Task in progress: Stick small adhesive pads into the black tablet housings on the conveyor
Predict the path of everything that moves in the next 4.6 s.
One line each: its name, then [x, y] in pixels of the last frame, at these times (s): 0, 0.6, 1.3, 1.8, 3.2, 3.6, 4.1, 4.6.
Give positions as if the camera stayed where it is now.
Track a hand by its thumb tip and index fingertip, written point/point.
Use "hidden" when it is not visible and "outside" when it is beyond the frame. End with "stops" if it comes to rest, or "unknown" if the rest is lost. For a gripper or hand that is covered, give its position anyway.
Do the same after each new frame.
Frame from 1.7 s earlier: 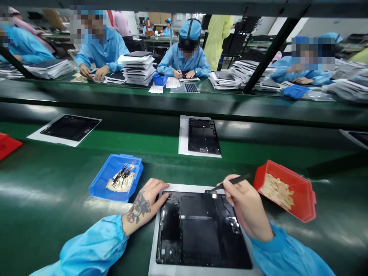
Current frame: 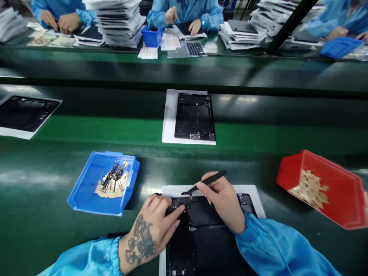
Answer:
black tweezers: [206, 182] [200, 185] [200, 187] [199, 188] [200, 186] [200, 194] [206, 197] [205, 193]
small amber and black adhesive piece: [187, 195] [183, 201] [181, 203] [181, 202] [183, 202] stops
left hand: [175, 218]/[184, 206] [177, 218]/[186, 212] [176, 218]/[184, 210] [174, 218]/[183, 210] [177, 212]/[179, 200] [177, 212]/[179, 200] [177, 214]/[179, 201] [178, 217]/[182, 203]
right hand: [198, 182]/[203, 180] [191, 186]/[196, 184] [191, 189]/[194, 187] [190, 190]/[193, 188] [189, 190]/[193, 189] [189, 193]/[193, 196] [198, 198]/[197, 197] [194, 197]/[196, 196]

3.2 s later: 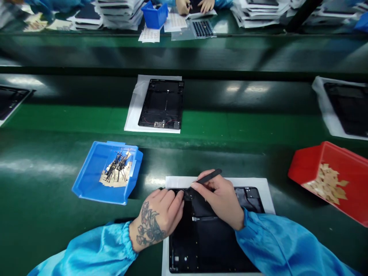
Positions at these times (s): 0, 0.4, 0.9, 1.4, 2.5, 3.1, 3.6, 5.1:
black tweezers: [205, 179] [205, 187] [212, 189] [211, 186] [211, 187] [214, 193] [214, 183] [216, 191]
left hand: [181, 203]/[184, 192] [182, 203]/[183, 191] [182, 205]/[184, 192] [182, 208]/[187, 195] [183, 209]/[189, 195] [184, 210]/[188, 196] [185, 213]/[188, 197] [188, 214]/[188, 190]
right hand: [194, 182]/[198, 181] [194, 185]/[198, 188] [203, 190]/[202, 189] [199, 189]/[201, 188] [199, 190]/[199, 190] [200, 193]/[204, 190] [203, 182]/[206, 182] [202, 189]/[203, 188]

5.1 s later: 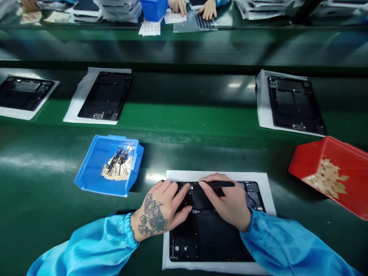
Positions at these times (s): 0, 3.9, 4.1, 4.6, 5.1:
black tweezers: [216, 184] [212, 183] [217, 185] [211, 198] [210, 208]
left hand: [189, 206]/[189, 184] [182, 201]/[187, 191] [184, 206]/[190, 195] [188, 214]/[196, 208] [187, 213]/[196, 208]
right hand: [203, 182]/[204, 181] [201, 185]/[201, 180] [203, 184]/[202, 184] [196, 196]/[193, 195] [199, 200]/[191, 201]

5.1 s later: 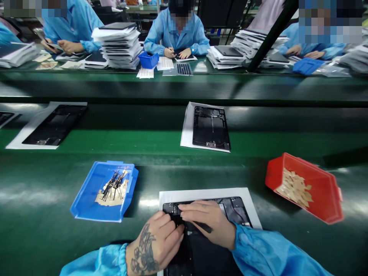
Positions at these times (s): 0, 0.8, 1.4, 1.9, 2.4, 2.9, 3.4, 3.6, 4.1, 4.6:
black tweezers: [198, 225] [212, 200] hidden hidden hidden hidden hidden hidden [227, 185] [221, 194]
black tablet housing on white sheet: [207, 244] [207, 244] [207, 244] [203, 235] [210, 230] [155, 129] stops
black tablet housing on white sheet: [210, 128] [210, 128] [193, 127] [180, 125] [211, 122] [252, 118] [253, 221] [252, 203] [228, 238] [211, 230]
left hand: [179, 235]/[187, 228] [180, 201]/[181, 187] [181, 198]/[181, 199] [180, 197]/[180, 202] [169, 193]/[180, 191] [160, 97]/[160, 89] [173, 102]/[185, 110] [177, 146]/[211, 168] [177, 238]/[184, 216] [130, 212]/[136, 203]
right hand: [188, 217]/[181, 219] [211, 182]/[203, 190] [205, 131]/[210, 129] [196, 126]/[199, 125] unknown

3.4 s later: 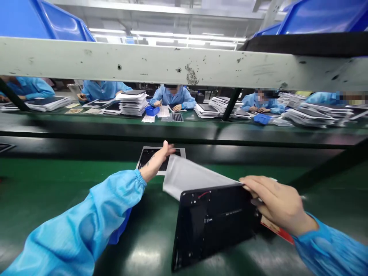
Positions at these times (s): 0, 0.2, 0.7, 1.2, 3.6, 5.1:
black tweezers: hidden hidden [207, 209] [204, 220] outside [305, 236]
black tablet housing on white sheet: [216, 224] [214, 211] [207, 254] [280, 275] stops
small amber and black adhesive piece: hidden hidden hidden hidden [195, 197] [280, 224]
left hand: [166, 144]/[174, 148] [167, 171]/[190, 189] [164, 253]/[171, 237] [126, 229]/[130, 224] [199, 185]/[187, 185] [282, 224]/[272, 218]
right hand: [255, 189]/[238, 182] [239, 188]/[232, 189] [207, 213]/[213, 220] [198, 219]/[202, 226] outside [281, 222]/[279, 227]

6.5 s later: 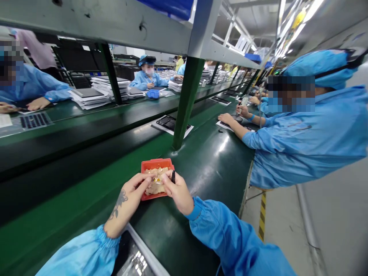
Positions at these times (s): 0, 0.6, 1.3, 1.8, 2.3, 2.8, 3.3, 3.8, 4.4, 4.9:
black tweezers: [173, 177] [172, 177] [168, 185] [164, 190] [165, 189] [167, 186] [171, 189] [112, 229] outside hidden
small amber and black adhesive piece: [157, 179] [154, 184] [153, 185] [152, 191] [152, 193] [139, 194] [99, 244] outside outside outside
left hand: [151, 179]/[156, 175] [152, 181]/[153, 183] [152, 185]/[154, 187] [151, 191]/[153, 194] [149, 192]/[151, 194] [139, 193]/[141, 190] unknown
right hand: [163, 174]/[165, 181] [160, 176]/[162, 181] [156, 183]/[153, 187] [157, 190]/[155, 196] [160, 190]/[159, 195] [165, 185]/[163, 188] [165, 182]/[162, 190] [91, 223]/[94, 240] outside unknown

